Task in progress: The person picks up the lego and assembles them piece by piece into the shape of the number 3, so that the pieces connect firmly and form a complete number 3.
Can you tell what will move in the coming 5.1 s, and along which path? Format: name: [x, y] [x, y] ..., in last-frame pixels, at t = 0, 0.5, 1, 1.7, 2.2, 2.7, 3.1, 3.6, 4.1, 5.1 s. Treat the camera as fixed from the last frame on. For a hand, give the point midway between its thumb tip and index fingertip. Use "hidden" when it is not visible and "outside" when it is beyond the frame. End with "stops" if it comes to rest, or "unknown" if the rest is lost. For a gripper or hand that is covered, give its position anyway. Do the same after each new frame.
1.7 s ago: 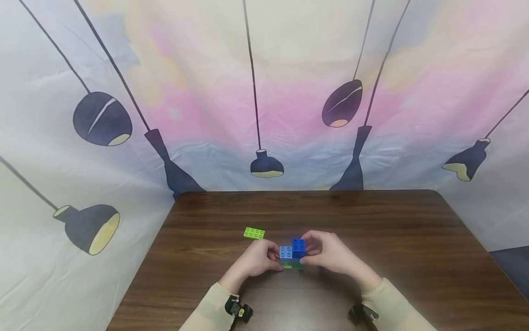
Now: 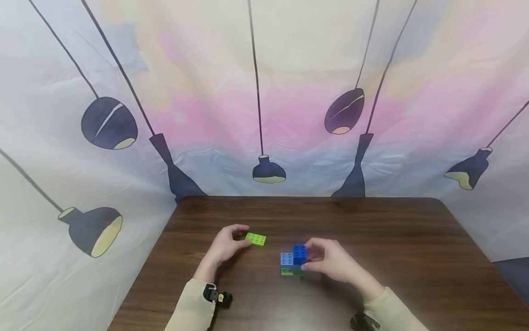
lime green flat lego brick: [255, 239] [256, 240] [258, 242] [257, 242] [260, 237] [276, 234] [288, 243] [291, 247] stops
left hand: [243, 236] [245, 240] [245, 244] [245, 246] [249, 240] [265, 239] [277, 247] [281, 250] [285, 253] [287, 252]

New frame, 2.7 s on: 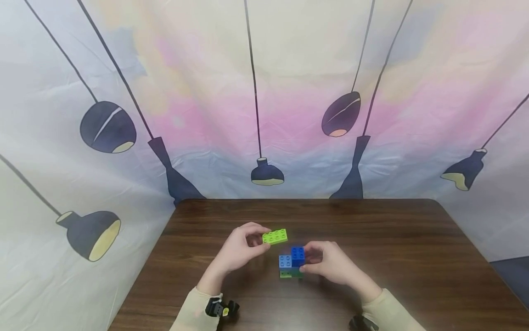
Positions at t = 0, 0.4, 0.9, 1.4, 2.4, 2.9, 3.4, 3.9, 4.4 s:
lime green flat lego brick: [274, 236] [286, 245] [289, 249] stops
left hand: [264, 241] [275, 249] [280, 252] [284, 255] [286, 254] stops

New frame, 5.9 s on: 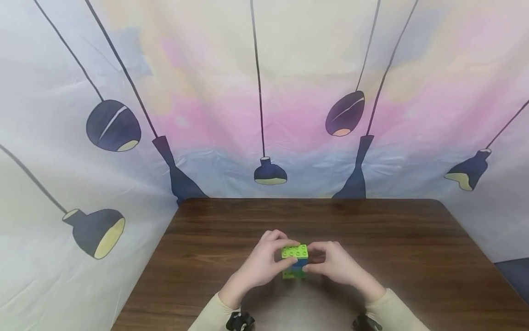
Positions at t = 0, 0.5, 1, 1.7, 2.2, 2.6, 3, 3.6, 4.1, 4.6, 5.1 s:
lime green flat lego brick: [294, 252] [294, 251] [295, 246] [294, 242] [295, 238] [295, 236] [297, 234] [297, 234] [298, 234] stops
left hand: [292, 255] [283, 251] [279, 251] [278, 248] [278, 245] [277, 244] [279, 252] [281, 256] stops
right hand: [296, 263] [296, 261] [296, 258] [296, 254] [296, 250] [297, 248] [300, 246] [299, 242] [300, 241] [302, 243] [301, 245]

